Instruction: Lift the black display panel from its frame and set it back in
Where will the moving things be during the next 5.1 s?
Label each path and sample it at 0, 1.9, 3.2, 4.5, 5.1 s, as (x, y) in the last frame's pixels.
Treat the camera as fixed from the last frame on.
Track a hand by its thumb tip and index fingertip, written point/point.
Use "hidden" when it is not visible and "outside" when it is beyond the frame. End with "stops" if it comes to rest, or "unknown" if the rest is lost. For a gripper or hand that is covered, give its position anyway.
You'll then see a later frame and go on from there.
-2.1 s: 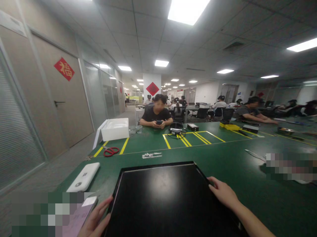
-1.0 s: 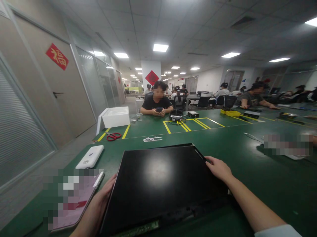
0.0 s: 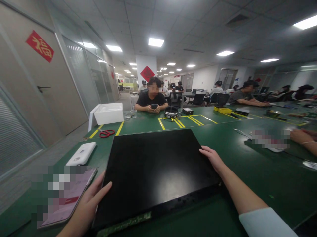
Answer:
black display panel: (158, 167) (215, 141) (162, 162) (154, 172) (154, 170)
left hand: (111, 180)/(112, 167) (121, 188)/(124, 175) (113, 181)/(115, 167) (103, 192)/(105, 176) (101, 189)/(106, 172)
right hand: (199, 150)/(197, 148) (224, 151)/(232, 150) (206, 153)/(199, 145) (197, 157)/(194, 153) (199, 155)/(196, 150)

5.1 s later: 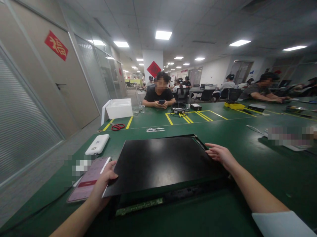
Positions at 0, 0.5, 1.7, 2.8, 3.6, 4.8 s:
left hand: (116, 175)/(119, 161) (118, 175)/(121, 161) (132, 171)/(128, 162) stops
right hand: (209, 150)/(205, 145) (210, 149)/(207, 147) (212, 149)/(209, 148) (212, 150)/(208, 149) stops

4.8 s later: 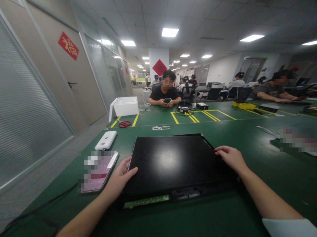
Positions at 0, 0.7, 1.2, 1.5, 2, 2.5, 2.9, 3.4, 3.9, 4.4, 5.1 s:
left hand: (140, 166)/(136, 158) (135, 163)/(136, 156) (134, 169)/(134, 162) (137, 172)/(135, 165) (138, 172)/(136, 164) (138, 173)/(137, 164) (136, 171)/(135, 161) (130, 171)/(136, 161) (132, 165)/(131, 155) (132, 166)/(127, 155) (135, 164)/(136, 158)

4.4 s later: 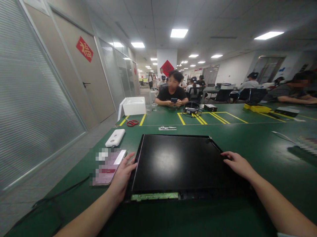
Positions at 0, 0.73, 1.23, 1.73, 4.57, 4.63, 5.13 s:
black display panel: (180, 160) (181, 159) (181, 160) (181, 159) (248, 142) (248, 142) (245, 141)
left hand: (139, 164)/(135, 153) (143, 162)/(143, 156) (147, 168)/(146, 158) (147, 168)/(146, 156) (149, 175)/(153, 165) stops
right hand: (225, 159)/(221, 156) (225, 159)/(221, 156) (225, 159)/(221, 155) (224, 155)/(222, 152) (263, 155)/(276, 157) (260, 156)/(276, 159) unknown

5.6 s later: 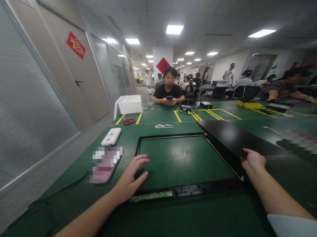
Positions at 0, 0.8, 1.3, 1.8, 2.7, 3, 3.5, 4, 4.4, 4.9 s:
black display panel: (235, 136) (230, 134) (209, 140) (182, 147) (174, 153) (174, 152) (174, 155) stops
left hand: (145, 172)/(150, 162) (146, 170)/(148, 160) (127, 151)/(139, 150) (138, 161)/(139, 149) (137, 169)/(135, 151) (139, 165)/(136, 151) (142, 163)/(137, 153) stops

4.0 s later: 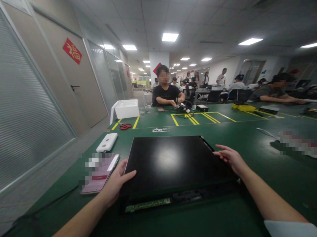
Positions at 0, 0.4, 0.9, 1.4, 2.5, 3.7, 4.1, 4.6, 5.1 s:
right hand: (218, 152)/(216, 146) (219, 152)/(216, 147) (218, 152)/(215, 147) (218, 152)/(215, 148) (216, 153)/(214, 150) (219, 153)/(216, 150) (221, 152)/(218, 150) (219, 153)/(216, 152) (218, 154)/(216, 154)

